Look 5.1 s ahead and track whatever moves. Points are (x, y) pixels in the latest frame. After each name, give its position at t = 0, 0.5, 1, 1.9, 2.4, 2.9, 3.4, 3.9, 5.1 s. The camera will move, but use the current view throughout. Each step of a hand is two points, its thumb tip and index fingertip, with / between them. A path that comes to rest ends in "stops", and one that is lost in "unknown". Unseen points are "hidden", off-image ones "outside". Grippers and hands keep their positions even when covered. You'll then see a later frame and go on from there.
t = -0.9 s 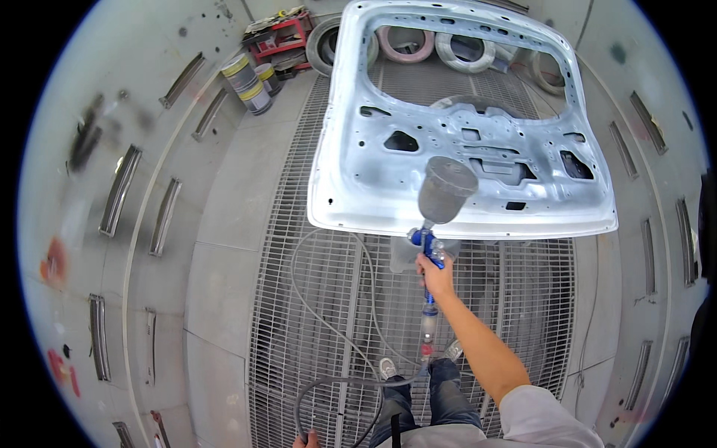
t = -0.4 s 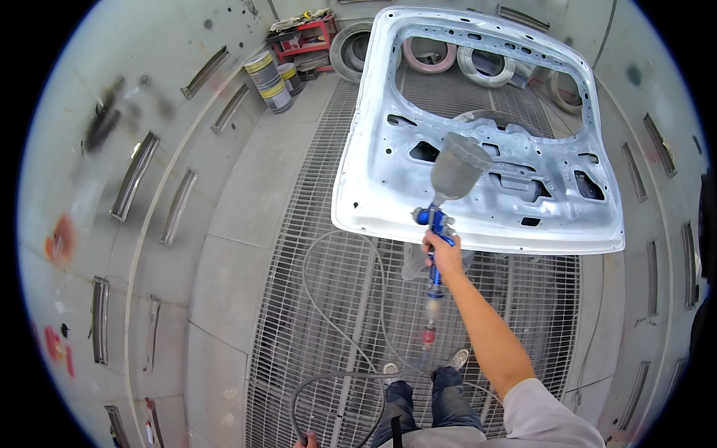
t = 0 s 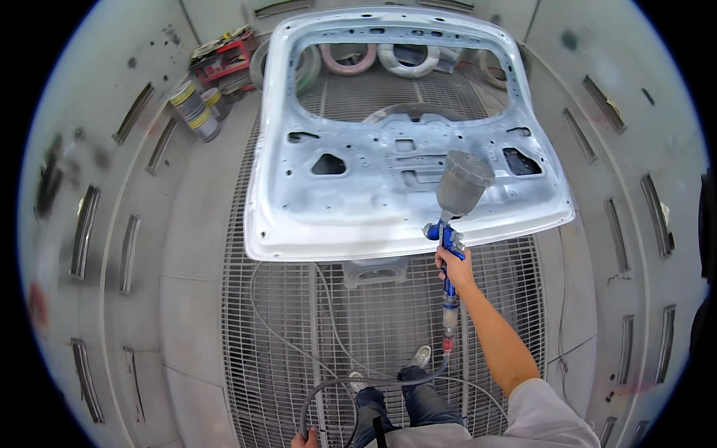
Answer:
blue spray gun with gray paint cup: (447, 232) (546, 219) (587, 190) (490, 198) (378, 200) (303, 179) (290, 170) (295, 98) (324, 93)
gray air hose: (379, 382) (469, 357) (519, 332) (433, 366) (350, 378) (306, 371) (377, 315) (388, 218) (425, 184)
left hand: (309, 432)/(311, 435) (394, 404)/(388, 408) (444, 392)/(433, 397) (345, 413)/(342, 417) (277, 428)/(280, 428) (267, 436)/(272, 440) (315, 403)/(309, 411) (365, 339)/(363, 355) (368, 306)/(370, 303)
right hand: (439, 248)/(439, 257) (541, 232)/(541, 237) (582, 202)/(583, 206) (487, 216)/(489, 219) (372, 217)/(375, 220) (296, 194)/(296, 195) (296, 182)/(307, 184) (300, 105)/(307, 107) (330, 93)/(335, 96)

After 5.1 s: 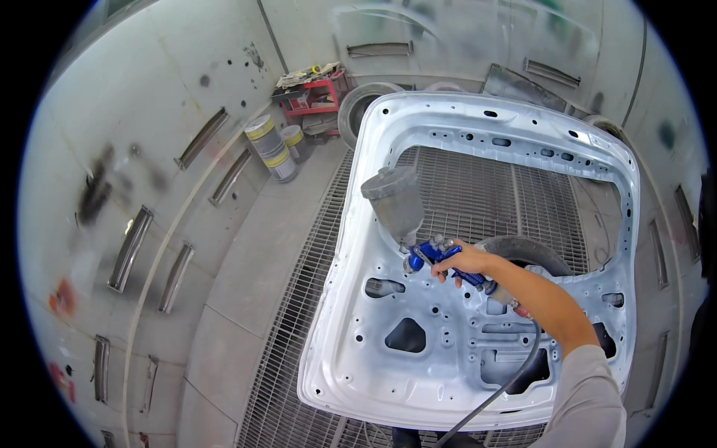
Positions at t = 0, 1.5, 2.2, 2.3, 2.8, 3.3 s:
blue spray gun with gray paint cup: (426, 254) (547, 170) (624, 189) (641, 184) (638, 165) (589, 143)
gray air hose: (501, 390) (518, 345) (567, 351) (584, 350) (586, 342) (563, 338)
right hand: (434, 262)/(438, 260) (543, 182)/(545, 175) (621, 198)/(621, 197) (637, 194)/(637, 191) (633, 173)/(634, 177) (587, 156)/(588, 158)

